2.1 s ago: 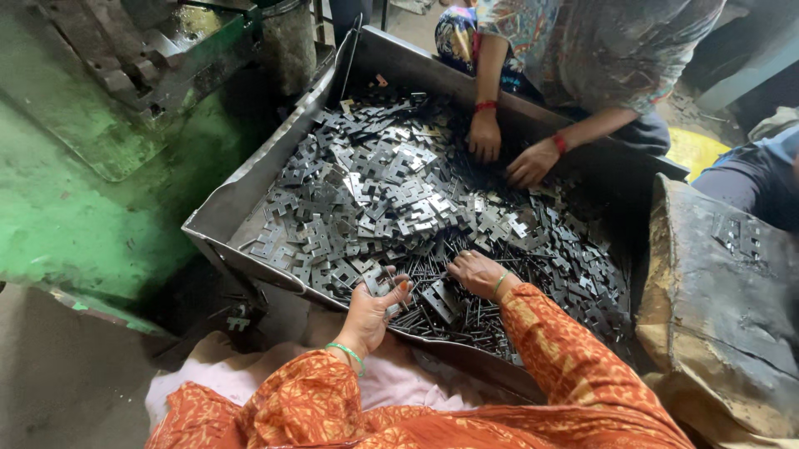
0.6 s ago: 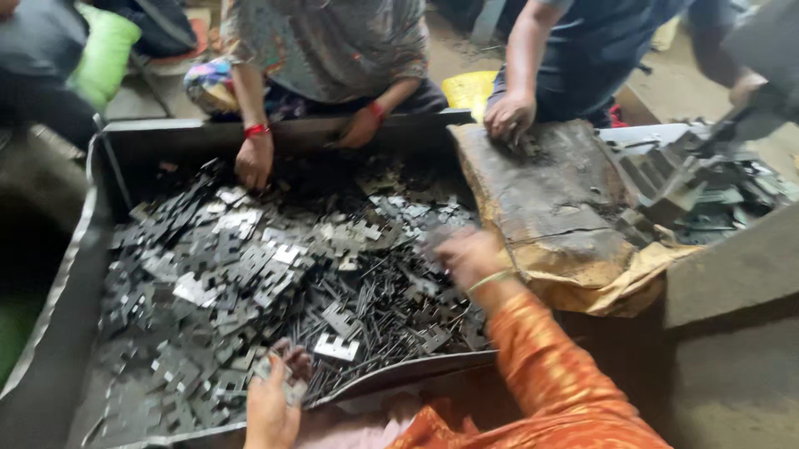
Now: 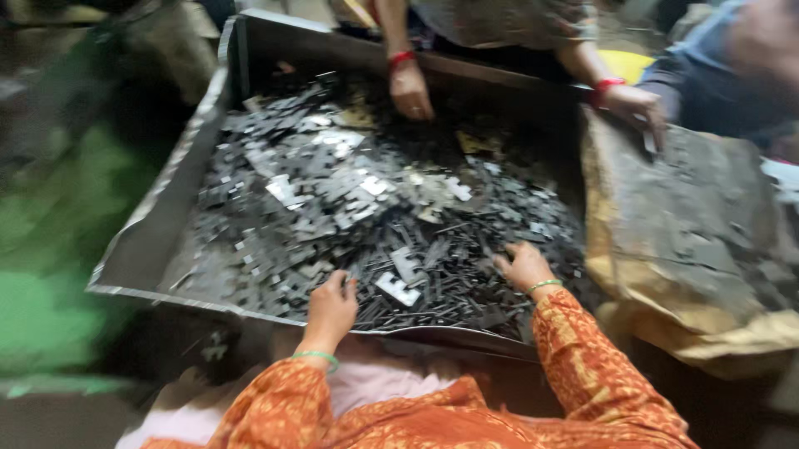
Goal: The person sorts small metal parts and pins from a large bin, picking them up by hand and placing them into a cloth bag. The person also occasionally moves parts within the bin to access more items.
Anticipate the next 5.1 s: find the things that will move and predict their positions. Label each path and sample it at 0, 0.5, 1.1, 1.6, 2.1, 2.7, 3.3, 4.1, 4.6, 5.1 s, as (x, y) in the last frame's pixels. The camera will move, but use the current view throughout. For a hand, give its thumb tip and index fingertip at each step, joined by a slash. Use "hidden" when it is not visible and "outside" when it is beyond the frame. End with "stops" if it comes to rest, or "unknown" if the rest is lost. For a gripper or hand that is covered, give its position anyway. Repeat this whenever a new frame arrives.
small stack of hinge plates: (342, 282) (334, 275) (323, 267) (400, 290) hidden hidden hidden hidden hidden hidden
notched steel hinge plate: hidden (491, 255) (478, 259) (410, 300) (678, 226) (673, 239) (673, 239) hidden hidden hidden
shiny E-shaped hinge plate: (397, 289) (397, 289) (397, 289) (400, 295) (403, 300) (373, 266) (367, 266) (340, 269) (377, 281) hidden
notched steel hinge plate: hidden hidden hidden hidden hidden hidden (444, 231) (454, 211) (394, 277) (702, 213)
left hand: (354, 276)/(350, 275) (372, 274)/(372, 277) (329, 240)/(334, 241) (389, 267)/(409, 272) (404, 294)/(377, 279) (367, 260)/(373, 262) (385, 273)/(380, 248) (358, 266)/(355, 254) (396, 277)/(395, 272) (391, 285)/(387, 268)
right hand: (493, 250)/(504, 240) (477, 267)/(489, 237) (510, 255)/(491, 257) (413, 302)/(402, 278) (685, 234)/(694, 211) (522, 289)/(519, 273) (460, 237)/(448, 214) (447, 215)/(449, 200) (404, 291)/(398, 275) (698, 220)/(701, 208)

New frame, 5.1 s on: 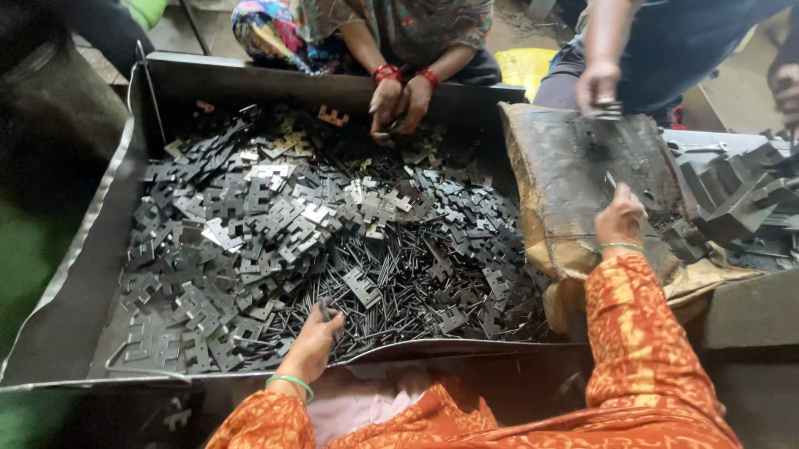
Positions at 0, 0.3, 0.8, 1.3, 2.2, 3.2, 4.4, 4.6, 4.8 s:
notched steel hinge plate: (614, 186) (599, 209) (599, 209) hidden hidden hidden hidden hidden hidden
grey notched hinge plates: (325, 311) (315, 313) (315, 309) (320, 308) (329, 304) (332, 302) (288, 298) (302, 313) (353, 309)
notched steel hinge plate: hidden hidden hidden hidden (373, 234) (371, 295) (602, 214) stops
left hand: (348, 307)/(341, 290) (332, 311)/(326, 291) (342, 307)/(332, 293) (350, 307)/(340, 306) (357, 305)/(343, 298) (332, 286)/(344, 292) (293, 283)/(303, 281) (317, 285)/(311, 278) (353, 285)/(360, 273)
right hand: (614, 193)/(614, 181) (508, 216)/(501, 205) (436, 226)/(438, 220) (414, 242)/(409, 234) (383, 248)/(373, 215) (381, 292)/(370, 282) (414, 247)/(422, 227) (430, 222)/(433, 210) (394, 257)/(386, 244)

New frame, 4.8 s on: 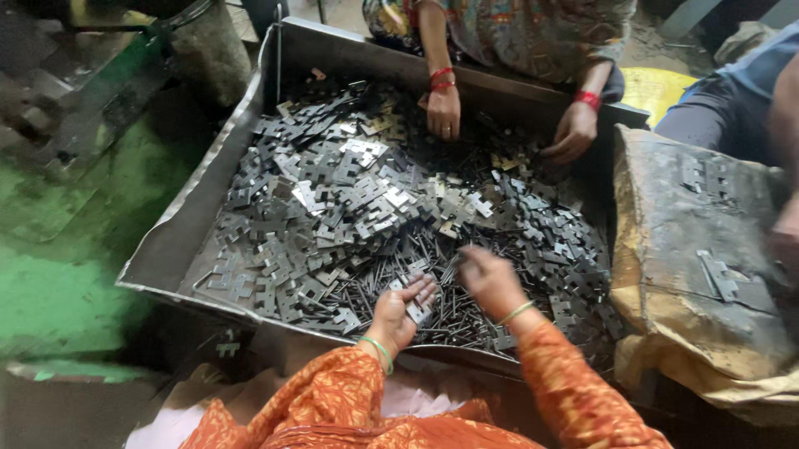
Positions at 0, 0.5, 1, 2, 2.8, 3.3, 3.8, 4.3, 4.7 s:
dark notched hinge plate: (462, 259) (533, 260) (717, 277) hidden hidden hidden hidden hidden hidden
notched steel hinge plate: hidden hidden hidden (520, 268) (570, 269) (707, 277) (707, 277) hidden hidden
notched steel hinge plate: hidden hidden hidden hidden hidden hidden hidden (519, 283) (448, 310)
left hand: (417, 278)/(426, 268) (447, 276)/(424, 244) (446, 290)/(439, 270) (428, 275)/(420, 273) (440, 288)/(421, 261) (442, 293)/(443, 276) (423, 300)/(424, 299) (417, 245)/(418, 251) (436, 278)/(450, 289)
right hand: (464, 261)/(460, 246) (537, 267)/(535, 244) (648, 264)/(642, 239) (527, 277)/(530, 263) (578, 275)/(574, 260) (618, 269)/(610, 260) (515, 317)/(503, 298) (526, 295)/(528, 279) (454, 327)/(453, 306)

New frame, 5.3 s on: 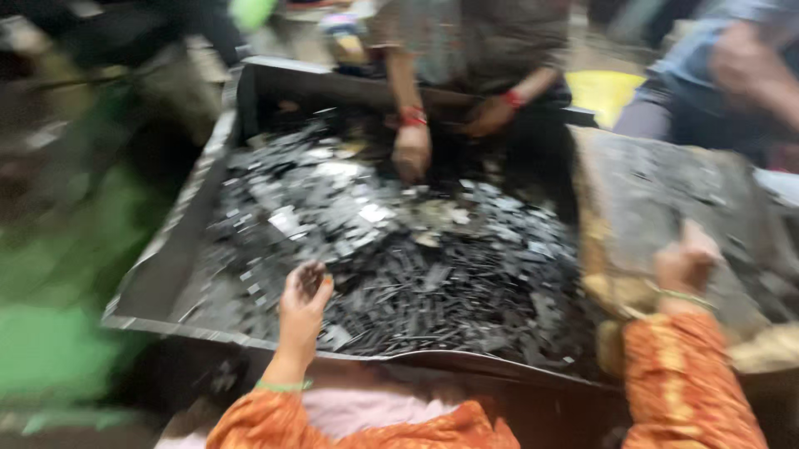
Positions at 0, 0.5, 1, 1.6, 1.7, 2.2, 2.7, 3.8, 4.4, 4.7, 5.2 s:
bent U-shaped wire rake: (198, 343) (187, 351) (213, 332) (316, 265) (320, 238) (251, 209) (280, 229) (243, 264) (352, 292) (382, 295) (513, 244)
left hand: (330, 276)/(320, 258) (168, 333)/(152, 345) (208, 311)/(204, 313) (340, 341)/(332, 315) (302, 343)/(296, 315) (194, 347)/(194, 343) (199, 350)/(197, 342) (208, 349)/(206, 338) (212, 355)/(209, 351) (201, 359)/(185, 357) (311, 299)/(302, 284)
right hand: (668, 231)/(673, 220) (486, 259)/(485, 238) (459, 285)/(449, 273) (351, 332)/(337, 265) (342, 290)/(339, 244) (267, 233)/(275, 179) (324, 259)/(306, 210) (276, 294)/(253, 247) (413, 309)/(382, 265) (446, 331)/(424, 276) (503, 288)/(520, 269)

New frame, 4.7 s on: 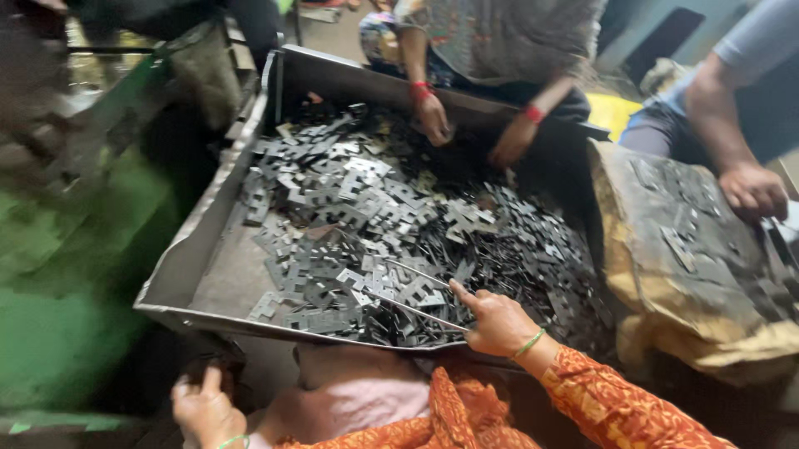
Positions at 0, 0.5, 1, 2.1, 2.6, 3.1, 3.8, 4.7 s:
bent U-shaped wire rake: (409, 293) (531, 250) (559, 252) (551, 289) (570, 298) (538, 302) (513, 294) (545, 282)
left hand: (214, 353)/(196, 350) (340, 294)/(333, 278) (343, 302)/(337, 288) (359, 307)/(359, 299) (360, 304)/(358, 296) (357, 306)/(357, 298) (351, 311)/(349, 301) (348, 308)/(346, 300)
right hand: (471, 331)/(451, 277) (521, 292)/(534, 275) (537, 251)/(584, 260) (544, 320)/(555, 324) (563, 334)/(599, 319) (523, 304)/(525, 297) (509, 303)/(509, 284) (520, 283)/(540, 269)

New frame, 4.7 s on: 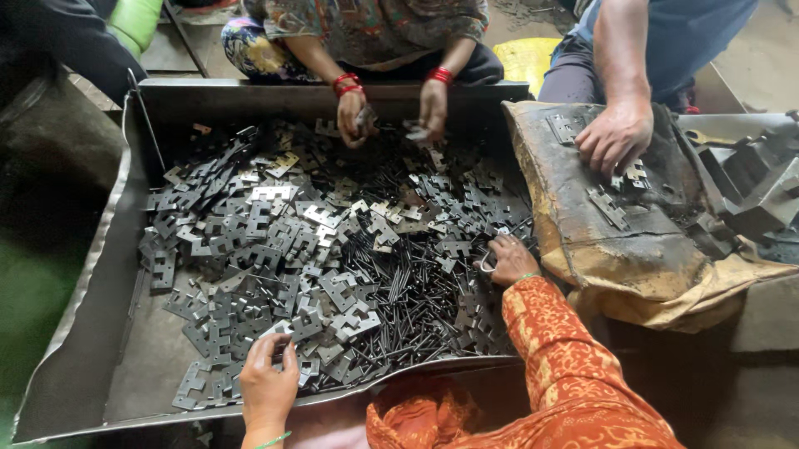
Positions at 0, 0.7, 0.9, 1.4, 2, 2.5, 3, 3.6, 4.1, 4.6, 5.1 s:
bent U-shaped wire rake: (497, 253) (492, 270) (445, 300) (522, 273) (496, 222) (496, 246) (439, 200) (108, 330) (60, 342) (89, 357) (115, 371)
left hand: (288, 345)/(284, 338) (292, 340)/(289, 332) (289, 342)/(285, 333) (294, 339)/(290, 332) (293, 338)/(290, 331) (305, 332)/(301, 325) (301, 322)/(294, 315) (183, 425)/(174, 419) (159, 408)/(155, 400) (152, 426)/(146, 417) (195, 375)/(191, 363)
right hand: (472, 262)/(489, 241) (454, 271)/(476, 278) (395, 303)/(417, 297) (496, 276)/(516, 278) (481, 226)/(492, 230) (484, 233)/(492, 236) (434, 205)/(438, 205) (132, 316)/(105, 321) (87, 341)/(47, 319) (301, 234)/(294, 215) (455, 279)/(456, 271)

